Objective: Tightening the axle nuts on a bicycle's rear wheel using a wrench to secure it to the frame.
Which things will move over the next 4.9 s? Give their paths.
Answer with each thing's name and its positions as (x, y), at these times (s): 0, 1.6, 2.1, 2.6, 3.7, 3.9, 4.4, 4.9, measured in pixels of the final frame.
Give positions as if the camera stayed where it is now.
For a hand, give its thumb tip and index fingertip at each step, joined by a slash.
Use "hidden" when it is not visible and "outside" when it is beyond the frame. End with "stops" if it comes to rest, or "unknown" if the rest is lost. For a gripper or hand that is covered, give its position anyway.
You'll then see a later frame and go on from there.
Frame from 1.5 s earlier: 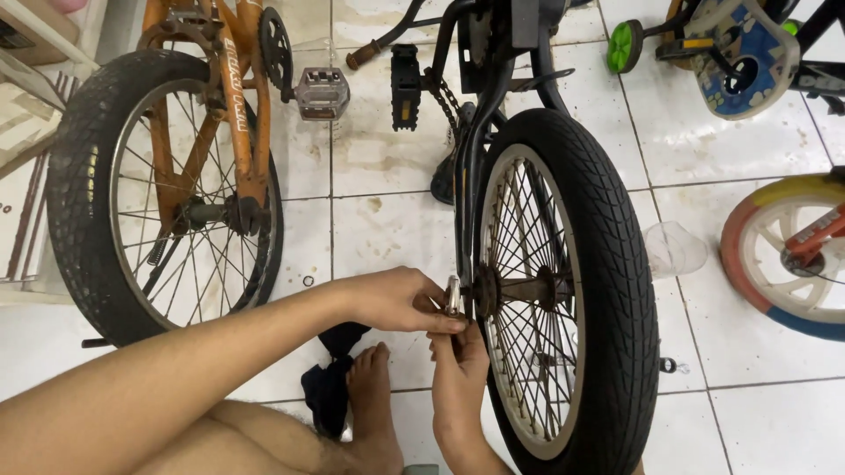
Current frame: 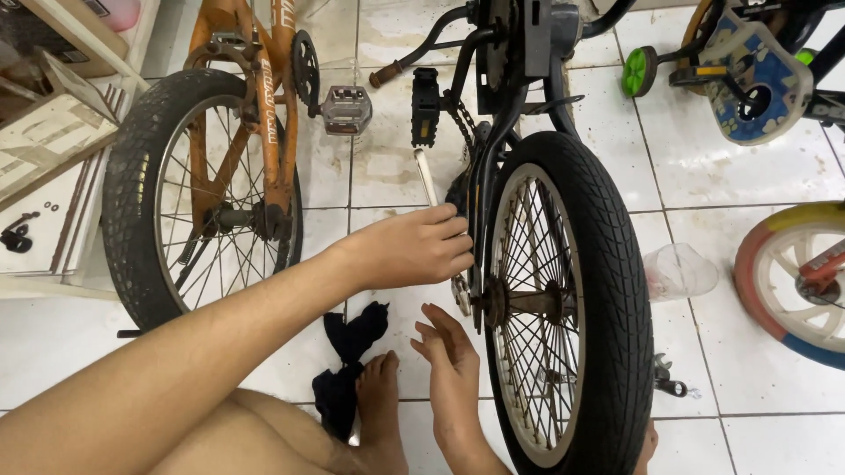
silver wrench: (442, 227) (477, 315) (482, 350) (459, 348) (467, 311) (468, 308) (461, 283) (440, 223)
left hand: (441, 251)/(443, 254) (464, 314)/(482, 305) (477, 439)/(460, 456) (433, 453)/(445, 444) (468, 339)/(452, 327) (465, 332)/(453, 327) (446, 297)/(448, 284) (440, 238)/(445, 233)

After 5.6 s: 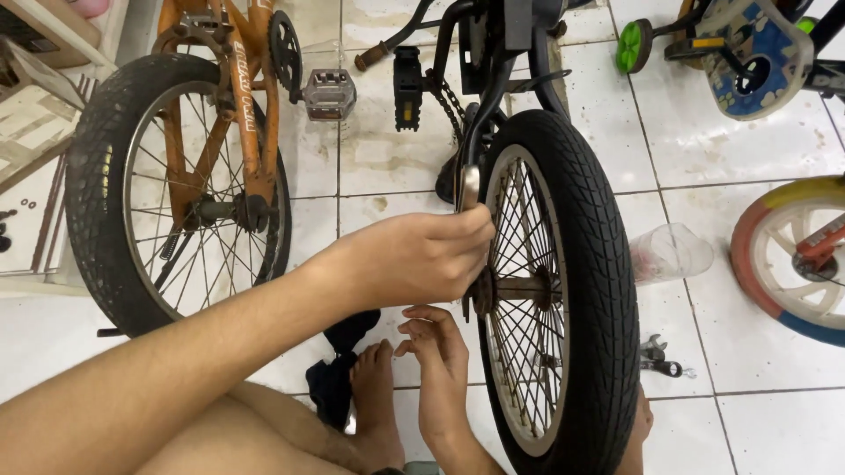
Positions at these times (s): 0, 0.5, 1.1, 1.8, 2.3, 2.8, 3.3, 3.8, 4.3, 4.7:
silver wrench: (469, 218) (443, 214) (443, 225) (439, 218) (457, 219) (456, 209) (502, 279) (448, 350) (453, 319) (457, 307)
left hand: (454, 235)/(468, 225) (436, 221)/(433, 227) (440, 242)/(440, 231) (433, 185)/(430, 184) (453, 227)/(471, 192) (499, 211)/(491, 154) (530, 313)/(543, 295) (444, 447)/(450, 448) (428, 373)/(411, 334) (444, 340)/(431, 329)
right hand: (416, 341)/(410, 315) (408, 343)/(411, 315) (444, 302)/(428, 285) (461, 298)/(430, 286) (461, 304)/(437, 279) (466, 292)/(429, 276) (495, 306)/(424, 290) (461, 364)/(449, 357) (442, 320)/(429, 326) (442, 307)/(432, 307)

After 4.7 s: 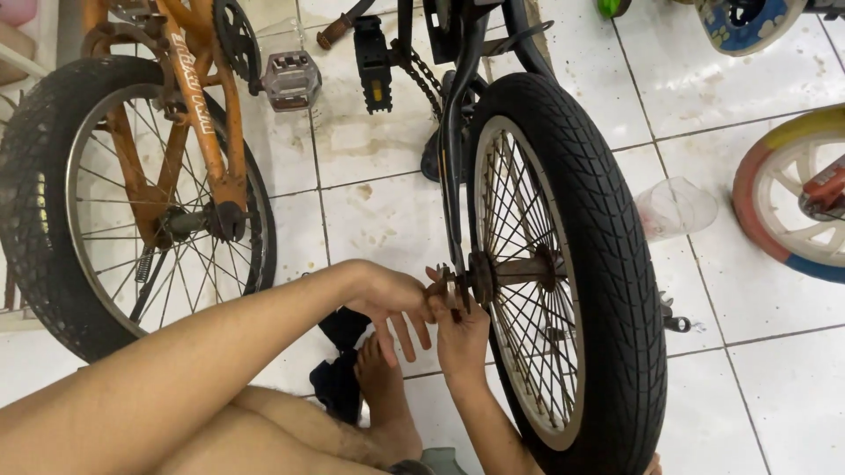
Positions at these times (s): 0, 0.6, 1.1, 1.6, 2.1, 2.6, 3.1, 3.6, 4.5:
silver wrench: (450, 290) (445, 274) (433, 242) (424, 189) (443, 341) (460, 358) (452, 369) (442, 328) (444, 284)
left hand: (439, 327)/(427, 315) (453, 262)/(454, 290) (436, 222)/(439, 259) (435, 195)/(417, 194) (435, 346)/(453, 325) (479, 365)/(465, 377) (440, 368)/(468, 311) (452, 331)/(430, 309) (437, 311)/(437, 289)
right hand: (434, 292)/(423, 294) (436, 292)/(441, 277) (429, 290)/(435, 273) (417, 288)/(430, 260) (457, 288)/(409, 273) (451, 274)/(419, 285) (460, 300)/(437, 329) (483, 312)/(412, 296) (446, 331)/(446, 307)

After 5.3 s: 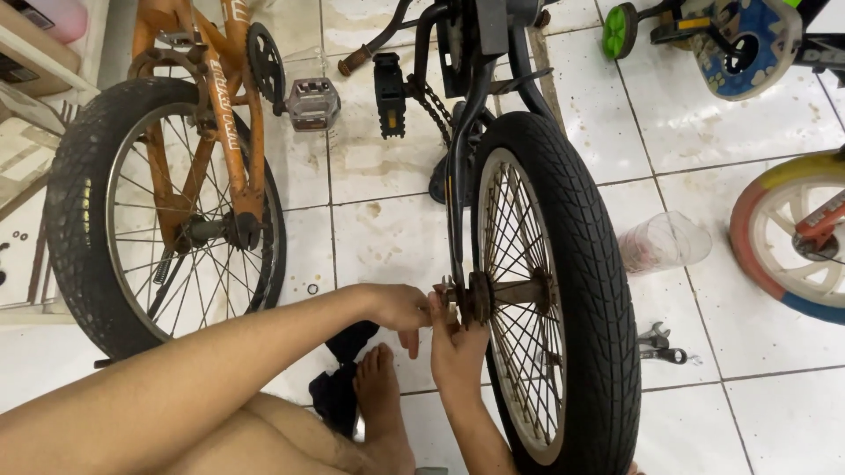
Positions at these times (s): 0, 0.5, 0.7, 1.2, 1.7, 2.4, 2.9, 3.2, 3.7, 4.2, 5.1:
silver wrench: (448, 298) (447, 297) (446, 295) (446, 295) (450, 293) (443, 285) (433, 244) (443, 236) (437, 226) (451, 232) (448, 276)
left hand: (428, 320)/(416, 344) (425, 298)/(435, 323) (435, 289)/(440, 317) (449, 290)/(446, 308) (446, 291)/(451, 313) (443, 270)/(454, 295) (438, 236)/(434, 249) (449, 232)/(439, 242) (447, 232)/(434, 233) (462, 268)/(457, 245) (489, 307)/(463, 293)
right hand: (431, 302)/(436, 291) (430, 301)/(429, 295) (431, 299)/(436, 297) (433, 298)/(440, 291) (435, 298)/(438, 300) (425, 304)/(437, 292) (412, 307)/(439, 290) (418, 308)/(439, 297) (422, 305)/(427, 295) (382, 334)/(373, 324) (407, 327)/(406, 291)

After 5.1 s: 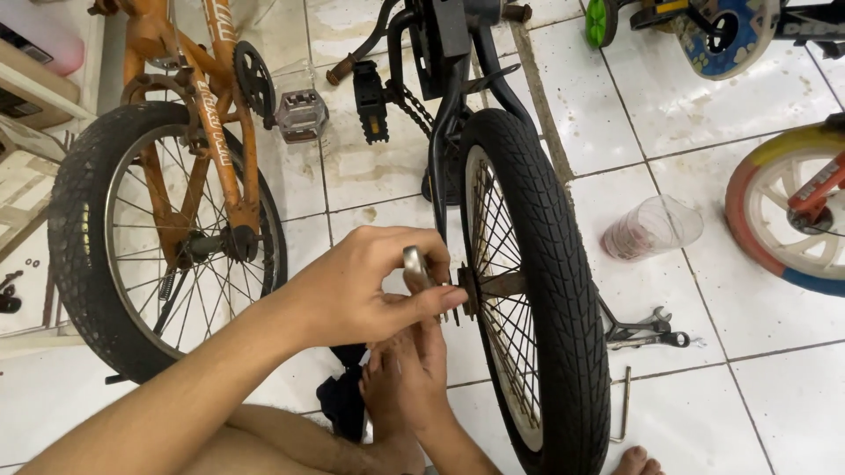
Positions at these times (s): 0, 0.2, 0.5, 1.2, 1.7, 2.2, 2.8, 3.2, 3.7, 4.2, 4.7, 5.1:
silver wrench: (419, 274) (411, 320) (425, 392) (431, 366) (442, 307) (438, 311) (439, 300) stops
left hand: (458, 302)/(436, 291) (442, 367)/(432, 332) (451, 320)/(437, 312) (438, 337)/(418, 321) (445, 336)/(412, 323) (424, 331)/(420, 317) (424, 269)/(455, 316) (433, 264)/(459, 317) (416, 290)/(430, 281) (429, 278)/(430, 280) (420, 295)/(427, 284) (407, 309)/(428, 289)
right hand: (393, 329)/(391, 293) (471, 341)/(392, 297) (434, 326)/(402, 324) (420, 343)/(425, 368) (435, 325)/(428, 320) (432, 319)/(418, 303) (431, 312)/(424, 306) (427, 308)/(414, 310) (427, 304)/(420, 303) (430, 310)/(417, 316) stops

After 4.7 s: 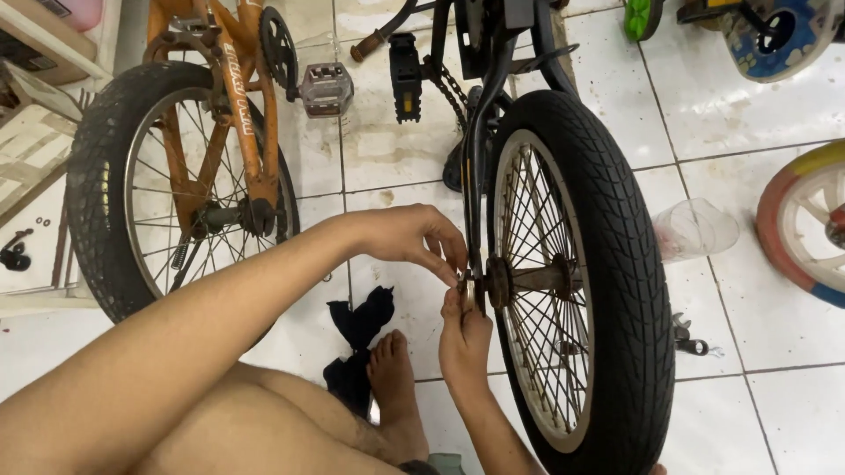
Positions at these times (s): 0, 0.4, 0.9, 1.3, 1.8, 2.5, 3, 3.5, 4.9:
silver wrench: (467, 296) (468, 296) (466, 297) (463, 293) (461, 295) (459, 288) (462, 287) (458, 285) (447, 222)
left hand: (450, 285)/(457, 273) (435, 298)/(456, 279) (442, 316)/(449, 282) (446, 251)/(478, 331) (467, 275)/(483, 332) (465, 260)/(496, 310) (463, 272)/(489, 323) (458, 262)/(484, 296) (454, 225)/(452, 225)
right hand: (453, 294)/(440, 313) (453, 295)/(441, 310) (441, 303)/(435, 300) (436, 297)/(429, 298) (445, 293)/(442, 283) (472, 312)/(469, 288) (468, 308)/(456, 300) (460, 307)/(457, 295) (456, 310)/(427, 302)

